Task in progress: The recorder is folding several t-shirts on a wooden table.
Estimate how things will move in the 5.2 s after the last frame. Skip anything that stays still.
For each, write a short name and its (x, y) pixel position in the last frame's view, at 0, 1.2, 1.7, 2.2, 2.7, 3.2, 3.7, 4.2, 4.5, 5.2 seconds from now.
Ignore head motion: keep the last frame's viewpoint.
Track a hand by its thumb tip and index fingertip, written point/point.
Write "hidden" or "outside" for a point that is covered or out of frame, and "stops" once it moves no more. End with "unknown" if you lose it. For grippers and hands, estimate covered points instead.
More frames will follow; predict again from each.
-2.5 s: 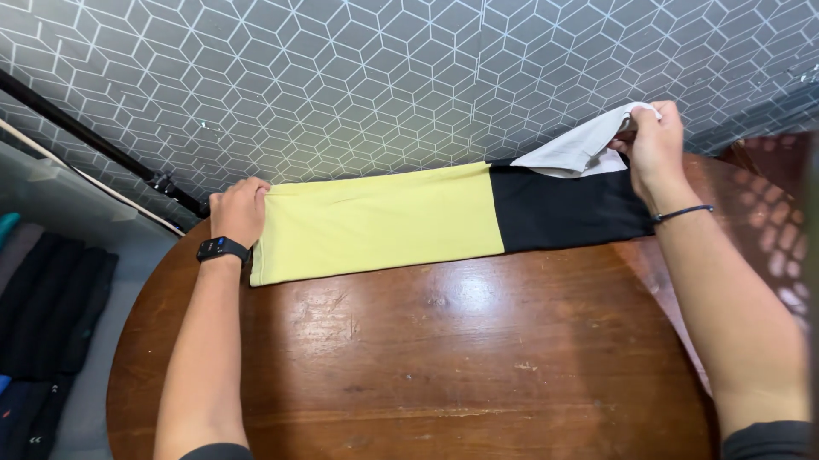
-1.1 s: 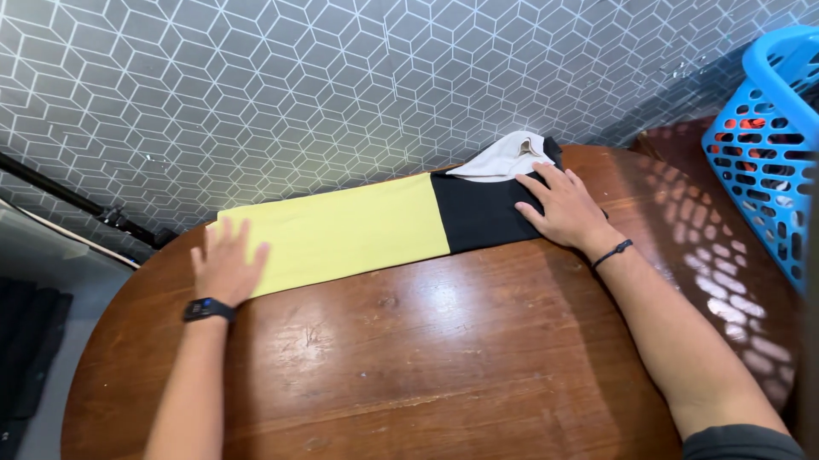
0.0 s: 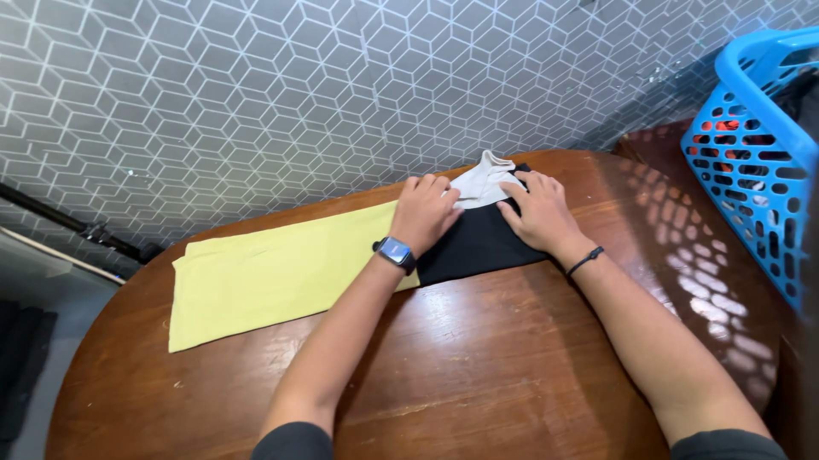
yellow, black and white t-shirt: (365, 249) (365, 243) (367, 243) (366, 245) (361, 247) (383, 257) (377, 258) (376, 258) (367, 260) (379, 253)
left hand: (450, 206)/(451, 197) (436, 195)/(440, 185) (439, 234)/(445, 224) (453, 250)/(448, 230) (440, 237)/(433, 230) (346, 252)/(333, 233) (191, 290)/(173, 303) (203, 290)/(191, 294) (199, 280)/(184, 277) (261, 260)/(251, 235)
right hand: (502, 206)/(503, 186) (510, 171)/(498, 156) (528, 216)/(510, 213) (527, 215)/(505, 202) (466, 228)/(468, 190) (452, 219)/(454, 185) (427, 225)/(434, 190) (428, 224)/(435, 190) (377, 237)/(376, 210) (261, 240)/(257, 251)

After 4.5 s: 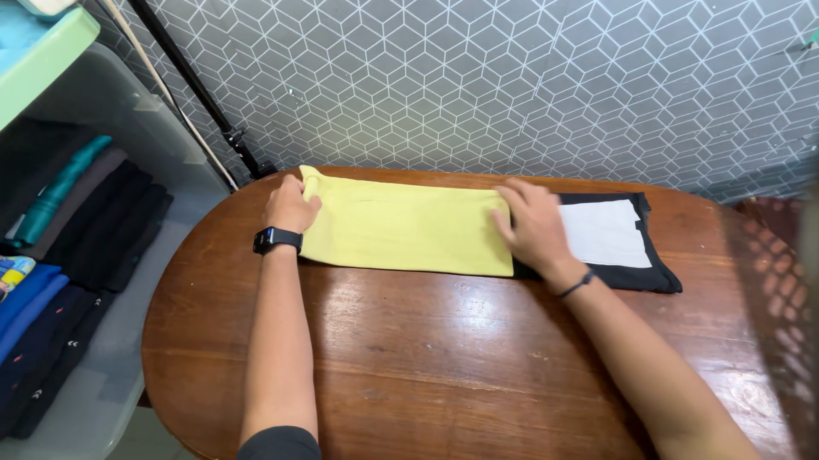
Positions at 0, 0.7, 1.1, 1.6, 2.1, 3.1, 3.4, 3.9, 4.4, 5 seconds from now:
yellow, black and white t-shirt: (471, 231) (490, 227) (500, 227) (509, 231) (561, 239) (557, 237) (544, 243) (517, 254) (523, 264) (514, 263)
left hand: (317, 198)/(304, 192) (385, 197)/(384, 172) (390, 187)/(390, 163) (389, 184)/(397, 176) (404, 192)/(410, 192) (471, 187)/(463, 189) (466, 191)/(459, 190) (436, 208)/(431, 203) (435, 218)/(433, 216) (434, 221)/(432, 216)
right hand: (494, 212)/(501, 186) (388, 180)/(378, 189) (407, 196)/(404, 188) (504, 201)/(493, 176) (665, 223)/(672, 199) (631, 198)/(645, 195) (629, 210)/(633, 203) (599, 219)/(601, 218) (605, 225)/(611, 220) (519, 260)/(522, 227)

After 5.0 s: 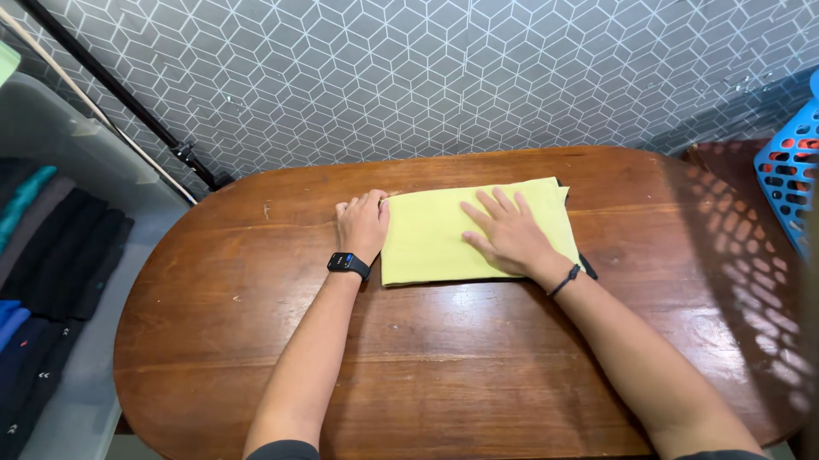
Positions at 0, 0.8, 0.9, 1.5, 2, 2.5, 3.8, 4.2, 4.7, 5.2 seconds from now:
yellow, black and white t-shirt: (467, 233) (473, 230) (471, 231) (472, 231) (469, 232) (467, 230) (441, 222) stops
left hand: (386, 203)/(384, 199) (458, 241)/(453, 208) (458, 241)/(453, 207) (462, 248)/(451, 208) (462, 250)/(451, 208) (461, 249)/(450, 209) (436, 256)/(425, 201) (387, 225)/(372, 193) (364, 219)/(350, 236) (363, 210)/(346, 220)
right hand: (469, 229)/(470, 197) (465, 233)/(465, 199) (478, 228)/(480, 196) (484, 222)/(488, 193) (474, 226)/(477, 193) (471, 225)/(477, 189) (435, 237)/(434, 202) (464, 173)/(453, 169) (489, 159)/(456, 177) (483, 165)/(458, 177)

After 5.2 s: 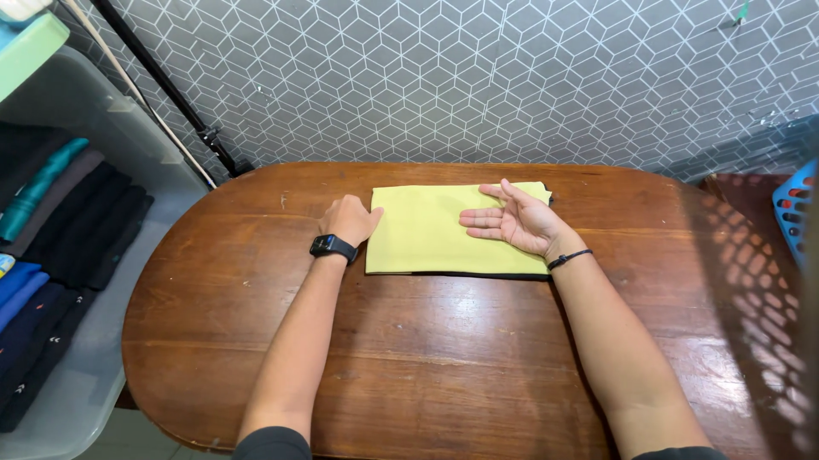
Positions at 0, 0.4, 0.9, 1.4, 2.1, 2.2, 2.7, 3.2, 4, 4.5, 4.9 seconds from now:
yellow, black and white t-shirt: (454, 230) (455, 229) (458, 223) (505, 234) (520, 230) (523, 232) (513, 231) (493, 241) (492, 251) (474, 215) (490, 206)
left hand: (381, 212)/(363, 220) (378, 222)/(367, 224) (401, 178)/(393, 182) (530, 170)/(528, 152) (488, 202)/(486, 189) (498, 211)/(495, 192) (506, 230)/(496, 196) (461, 209)/(461, 177) (483, 226)/(491, 187) (447, 199)/(437, 170) (439, 183)/(432, 162)
right hand: (505, 179)/(478, 188) (503, 178)/(477, 189) (506, 176)/(481, 188) (512, 176)/(484, 186) (536, 184)/(533, 179) (543, 194)/(549, 172) (522, 196)/(549, 196) (500, 201)/(521, 187) (501, 222)/(502, 164) (534, 222)/(533, 205) (559, 175)/(573, 156)

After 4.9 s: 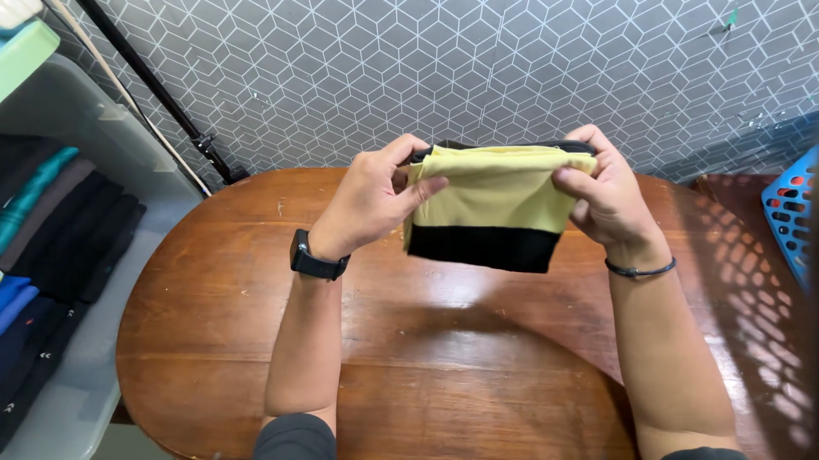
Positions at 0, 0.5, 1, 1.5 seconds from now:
yellow, black and white t-shirt: (493, 207) (492, 198) (475, 194) (461, 201)
left hand: (442, 185)/(434, 164) (432, 150)/(432, 150) (413, 131)/(414, 133) (414, 135)/(404, 147)
right hand: (559, 175)/(573, 156) (567, 161)/(581, 101) (556, 190)/(494, 147) (505, 199)/(478, 175)

